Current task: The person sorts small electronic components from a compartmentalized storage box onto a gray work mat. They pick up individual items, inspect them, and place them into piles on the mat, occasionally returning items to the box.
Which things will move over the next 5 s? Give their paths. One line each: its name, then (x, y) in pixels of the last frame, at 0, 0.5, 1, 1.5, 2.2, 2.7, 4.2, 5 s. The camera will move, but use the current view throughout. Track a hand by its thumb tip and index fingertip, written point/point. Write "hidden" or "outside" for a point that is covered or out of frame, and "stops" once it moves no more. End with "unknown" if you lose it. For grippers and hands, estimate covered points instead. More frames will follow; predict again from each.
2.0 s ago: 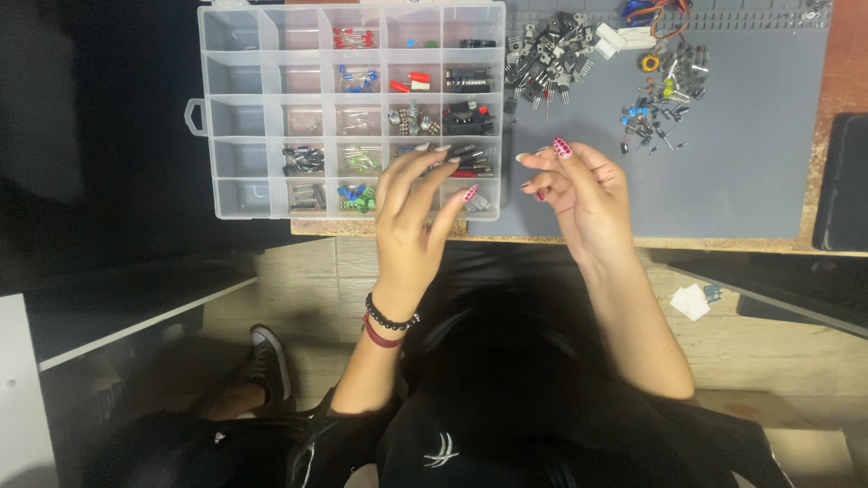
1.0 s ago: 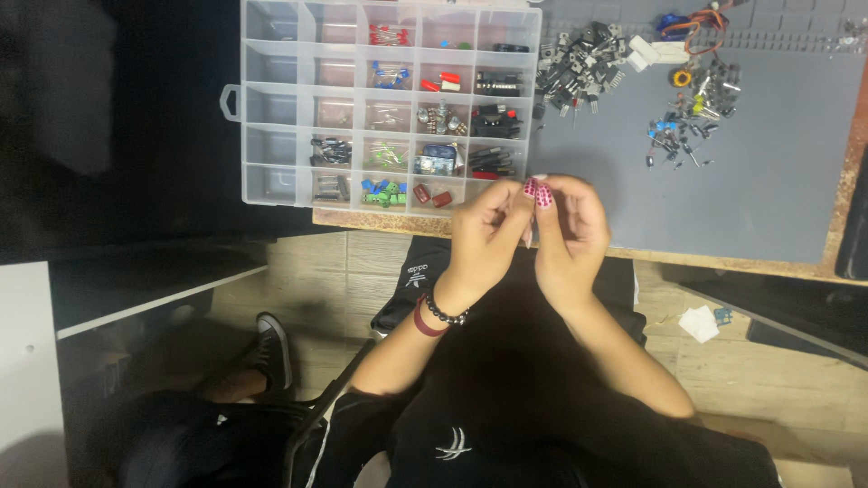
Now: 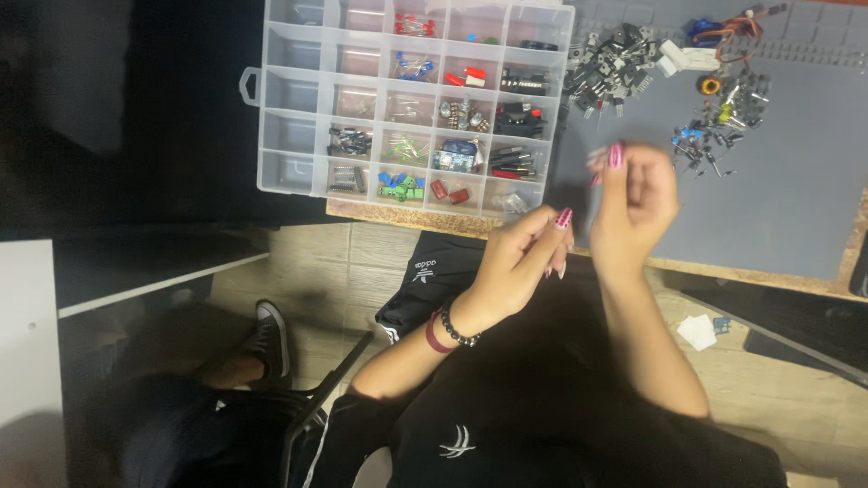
left hand: (563, 220)/(576, 245) (554, 228)/(554, 259) (550, 225)/(550, 256) (553, 230)/(559, 254) (527, 208)/(540, 222) (583, 203)/(584, 201) (598, 218)/(599, 217) (561, 190)/(573, 211)
right hand: (617, 152)/(609, 158) (553, 75)/(549, 73) (603, 76)/(603, 85) (554, 136)/(583, 132) (589, 142)/(598, 148) (588, 213)/(579, 218) (613, 210)/(588, 241) (574, 196)/(577, 189)

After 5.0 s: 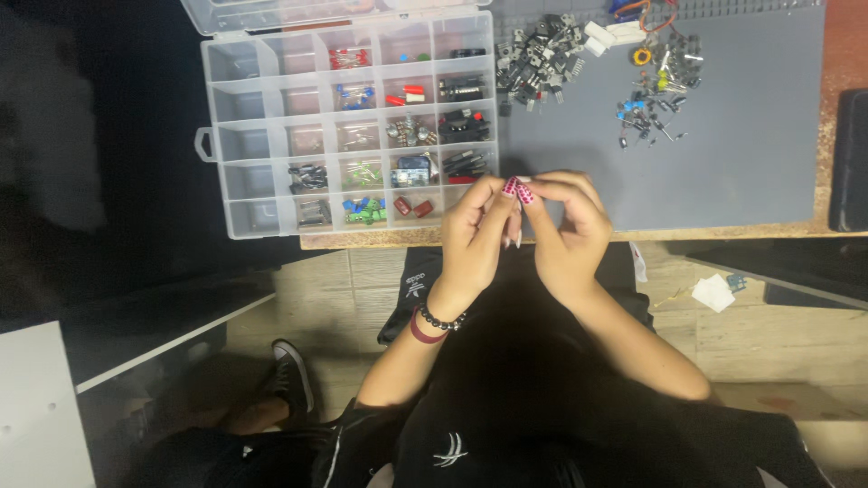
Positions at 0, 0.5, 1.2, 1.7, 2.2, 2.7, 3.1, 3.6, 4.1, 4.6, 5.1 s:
yellow toroidal inductor with copper winding: (642, 57) (642, 57) (642, 57) (642, 57) (620, 103) (596, 155) (537, 191) (529, 204) (536, 214) (540, 210) (538, 199)
left hand: (508, 187)/(525, 205) (484, 194)/(497, 219) (487, 196)/(496, 221) (493, 199)/(500, 222) (496, 200)/(504, 225) (518, 179)/(530, 158) (540, 196)/(547, 165) (528, 213)/(533, 195) (529, 220)/(543, 200) (537, 215)/(549, 198) (536, 199)/(547, 182)
right hand: (523, 190)/(525, 183) (491, 125)/(492, 126) (596, 85)/(595, 98) (623, 63)/(670, 57) (648, 52)/(667, 52) (613, 146)/(599, 160) (559, 181)/(533, 188) (545, 195)/(531, 187) (553, 202)/(526, 193) (552, 193)/(538, 160) (526, 215)/(544, 174)

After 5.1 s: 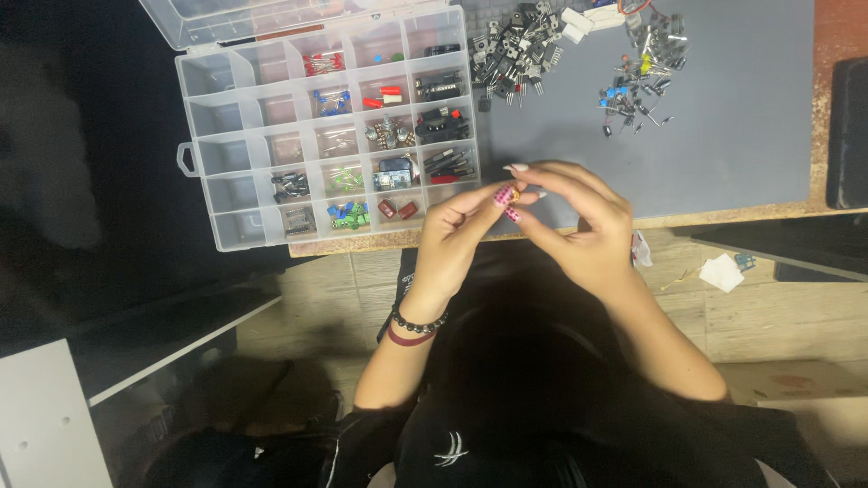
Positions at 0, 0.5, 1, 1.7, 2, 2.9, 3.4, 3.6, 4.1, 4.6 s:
yellow toroidal inductor with copper winding: (514, 197) (514, 203) (524, 205) (511, 212) (511, 212) (511, 209) (516, 204) (537, 176) (516, 200) (509, 209)
left hand: (511, 197)/(522, 178) (517, 211)/(518, 190) (524, 216)/(535, 194) (496, 206)/(520, 200) (514, 208)/(526, 202) (482, 194)/(520, 197) (461, 222)/(517, 198) (477, 218)/(513, 193) (517, 214)/(516, 175) (509, 219)/(509, 194)
right hand: (503, 213)/(517, 171) (504, 206)/(510, 181) (516, 211)/(519, 186) (515, 207)/(512, 200) (504, 219)/(507, 204) (500, 215)/(505, 193) (512, 216)/(513, 185) (540, 179)/(529, 153) (533, 192)/(569, 131) (531, 203)/(527, 149)

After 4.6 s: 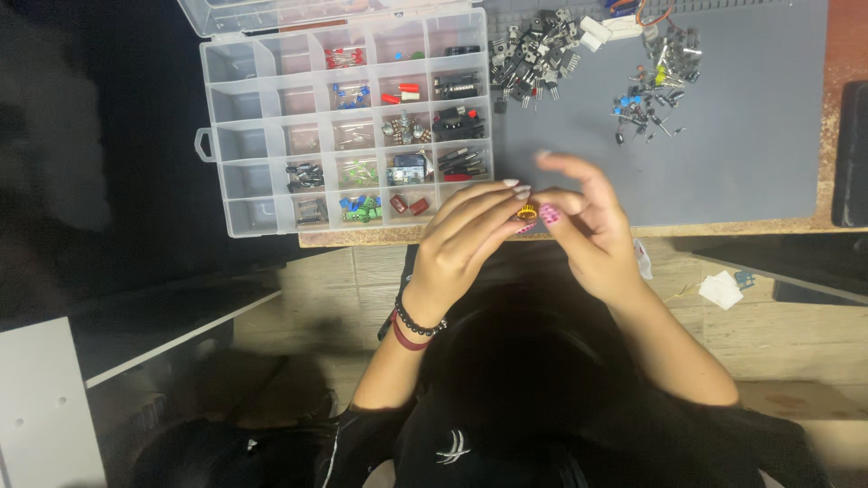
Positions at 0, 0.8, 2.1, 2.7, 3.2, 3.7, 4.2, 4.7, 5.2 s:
yellow toroidal inductor with copper winding: (528, 213) (424, 46) hidden (314, 68) stops
white rectangular ceramic resistor: (595, 28) (595, 28) (595, 28) (595, 28) (595, 28) (599, 38) (605, 40) (607, 46) (601, 107)
left hand: (529, 222)/(530, 198) (490, 229)/(500, 214) (448, 229)/(459, 214) (507, 222)/(520, 208) (576, 220)/(587, 211) (577, 225)/(591, 212) (570, 223)/(584, 209) (563, 222)/(577, 206) (544, 205)/(551, 179)
right hand: (549, 209)/(547, 155) (418, 54)/(423, 37) (315, 54)/(320, 67) outside/(577, 14) (632, 61)/(645, 38) (598, 53)/(601, 30) (609, 39)/(610, 40) (603, 54)/(616, 29) (594, 119)/(647, 81)

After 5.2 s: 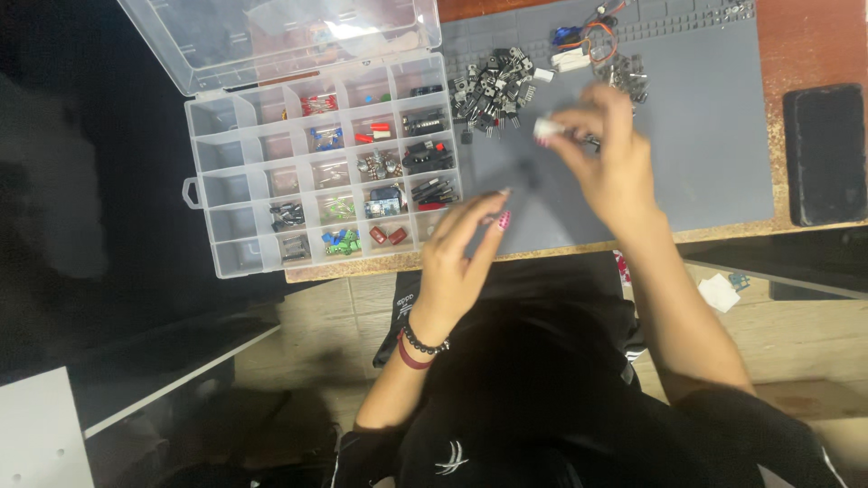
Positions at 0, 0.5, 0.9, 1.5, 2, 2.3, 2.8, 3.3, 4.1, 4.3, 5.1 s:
white rectangular ceramic resistor: (549, 129) (516, 215) (505, 208) (507, 211) (501, 195) (510, 184) (490, 150) (491, 131) (489, 138) (482, 146) (493, 155)
left hand: (500, 224)/(504, 199) (494, 214)/(502, 218) (487, 209)/(492, 226) (490, 212)/(492, 223) (480, 190)/(493, 215) (487, 180)/(503, 205) (500, 150)/(493, 139) (492, 137)/(488, 118) (453, 147)/(438, 107) (490, 161)/(483, 127) (490, 163)/(491, 145)
right hand: (545, 140)/(586, 103) (516, 220)/(531, 204) (515, 205)/(512, 196) (522, 208)/(510, 217) (545, 188)/(512, 198) (544, 173)/(518, 194) (525, 140)/(506, 167) (511, 127)/(496, 146) (510, 128)/(494, 139) (508, 137)/(487, 144) (511, 139)/(508, 163)

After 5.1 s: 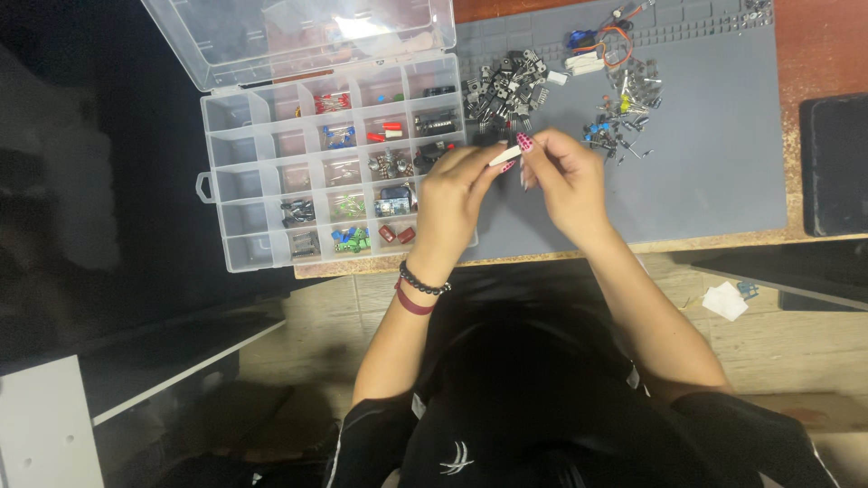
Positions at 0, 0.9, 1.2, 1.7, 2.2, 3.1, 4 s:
left hand: (503, 164)/(505, 146) (512, 175)/(516, 163) (515, 175)/(512, 166) (485, 160)/(477, 126) (503, 163)/(497, 130) (502, 154)/(510, 175) (494, 152)/(508, 151)
right hand: (525, 141)/(521, 164) (537, 145)/(519, 171) (513, 160)/(523, 187) (535, 136)/(536, 174) (524, 139)/(528, 180) (527, 140)/(531, 185) (529, 144)/(521, 172)

